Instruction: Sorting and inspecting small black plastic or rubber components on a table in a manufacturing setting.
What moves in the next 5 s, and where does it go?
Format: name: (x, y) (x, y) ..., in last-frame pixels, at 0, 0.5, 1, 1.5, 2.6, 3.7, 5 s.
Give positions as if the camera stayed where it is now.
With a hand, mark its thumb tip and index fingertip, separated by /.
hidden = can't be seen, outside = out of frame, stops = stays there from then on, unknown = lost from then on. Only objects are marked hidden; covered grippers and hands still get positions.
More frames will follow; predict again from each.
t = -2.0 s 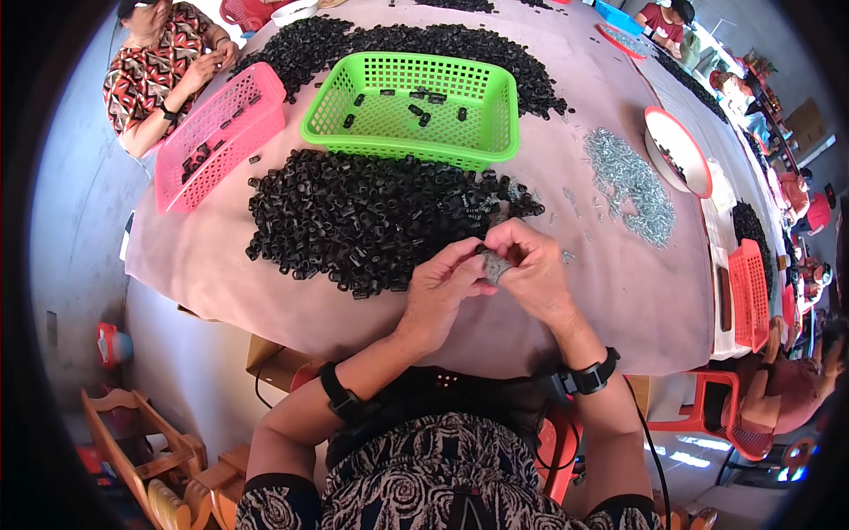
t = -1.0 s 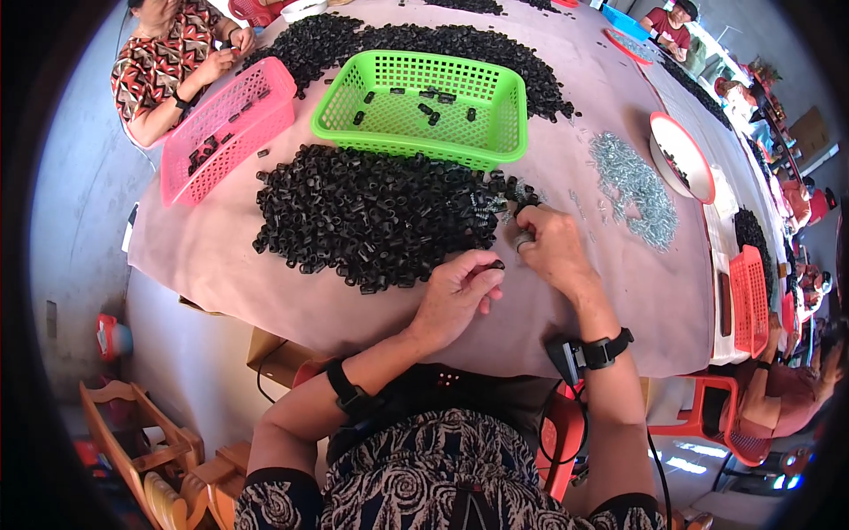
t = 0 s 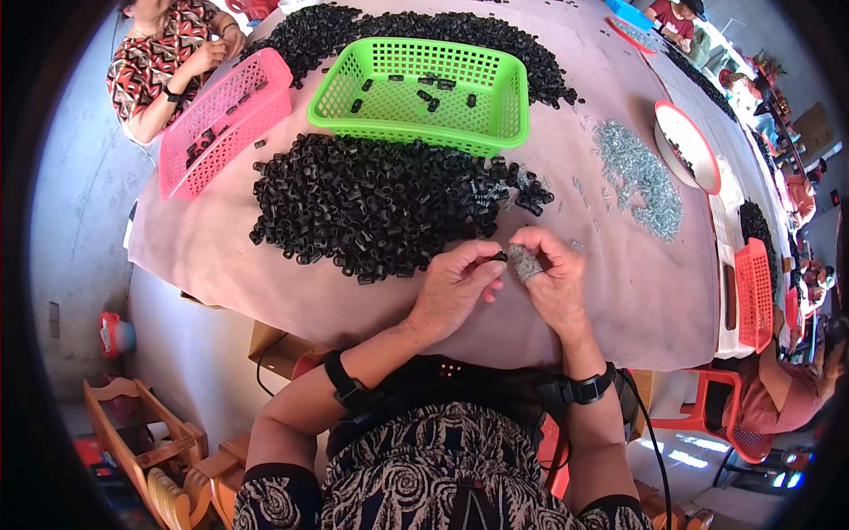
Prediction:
small black plastic clip piece: (500, 256) (498, 257) (496, 255) (495, 255) (495, 255) (482, 248) (497, 256)
left hand: (497, 263)/(503, 253) (498, 264)/(505, 256) (497, 263)/(503, 257) (497, 262)/(501, 258) (497, 263)/(503, 254) (481, 252)/(489, 247) (495, 263)/(505, 253)
right hand: (517, 255)/(514, 245) (520, 266)/(511, 248) (515, 268)/(509, 249) (516, 269)/(509, 248) (560, 236)/(558, 223) (567, 224)/(567, 213) (516, 258)/(509, 248)

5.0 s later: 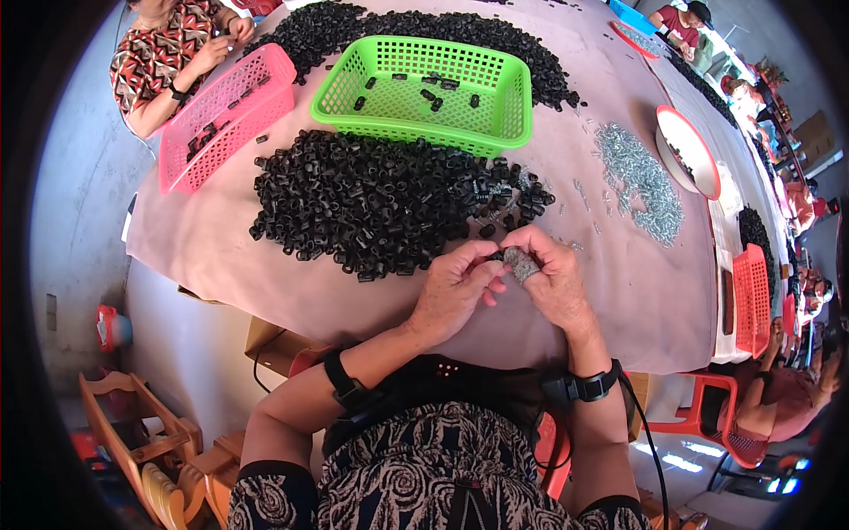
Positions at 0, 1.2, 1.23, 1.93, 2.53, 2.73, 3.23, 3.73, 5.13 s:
small black plastic clip piece: (496, 256) (512, 273) (514, 274) (509, 294) (499, 278) (502, 276) (452, 185) (403, 102) (403, 102)
left hand: (495, 263)/(504, 254) (508, 277)/(515, 270) (510, 280)/(517, 273) (513, 301)/(521, 290) (504, 283)/(517, 278) (499, 280)/(516, 272) (488, 257)/(504, 244) (509, 289)/(516, 276) (495, 258)/(504, 256)
right hand: (516, 258)/(509, 248) (526, 271)/(524, 267) (527, 273)/(527, 270) (521, 291)/(512, 293) (514, 275)/(518, 311) (520, 267)/(521, 305) (544, 211)/(534, 251) (563, 176)/(561, 174) (528, 243)/(519, 225)

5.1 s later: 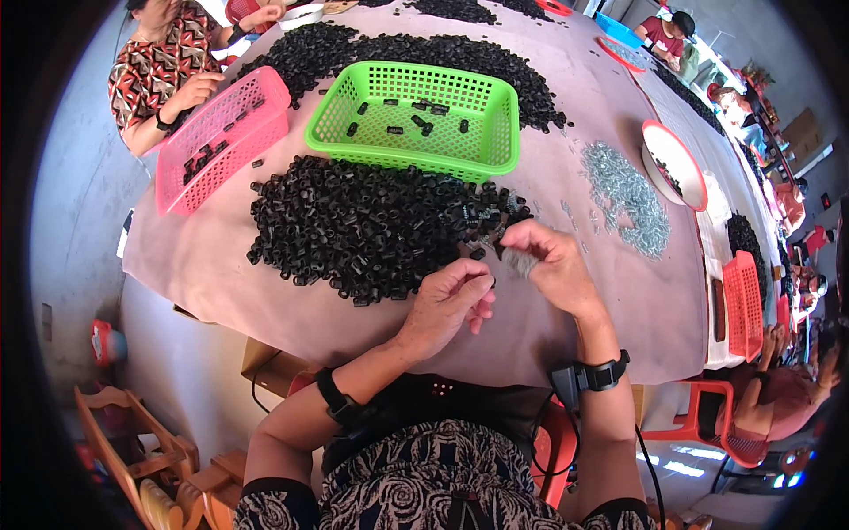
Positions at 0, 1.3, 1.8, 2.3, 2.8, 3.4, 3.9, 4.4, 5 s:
small black plastic clip piece: (491, 282) (475, 262) (475, 267) (476, 259) (476, 269) (480, 271) (483, 273) stops
left hand: (486, 281)/(494, 279) (471, 267)/(485, 263) stops
right hand: (517, 265)/(509, 249) (492, 270)/(482, 256) (498, 278)/(483, 260) (620, 237)/(596, 275) (581, 224)/(568, 252) (522, 260)/(522, 252) (522, 260)/(522, 252) (509, 278)/(503, 263) (510, 288)/(498, 269)

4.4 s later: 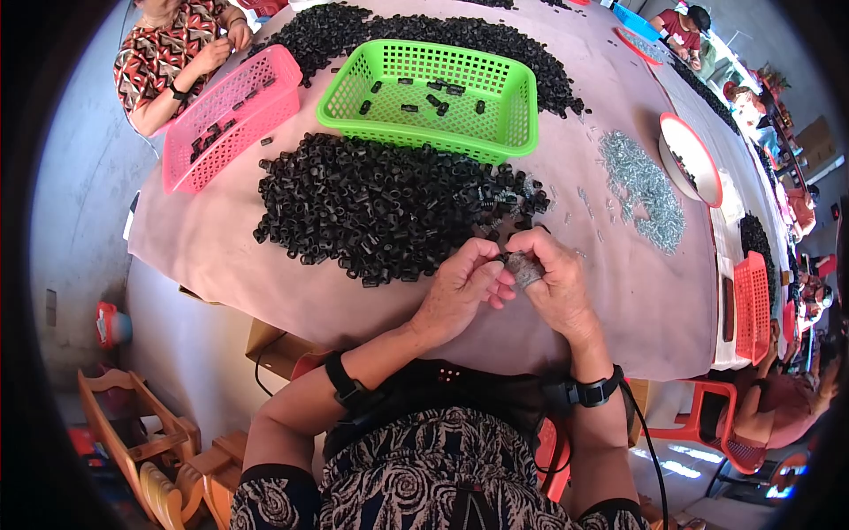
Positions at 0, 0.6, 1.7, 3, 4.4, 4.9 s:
small black plastic clip piece: (501, 257) (500, 263) (504, 267) (523, 284) (507, 274) (509, 277)
left hand: (494, 263)/(502, 256) (497, 268)/(504, 264) (500, 270)/(506, 267) (516, 288)/(520, 284) (507, 287)/(521, 265) (509, 291)/(515, 269)
right hand: (524, 264)/(518, 248) (525, 274)/(513, 254) (528, 276)/(518, 259) (529, 285)/(539, 276) (515, 270)/(511, 293) (524, 252)/(495, 290)

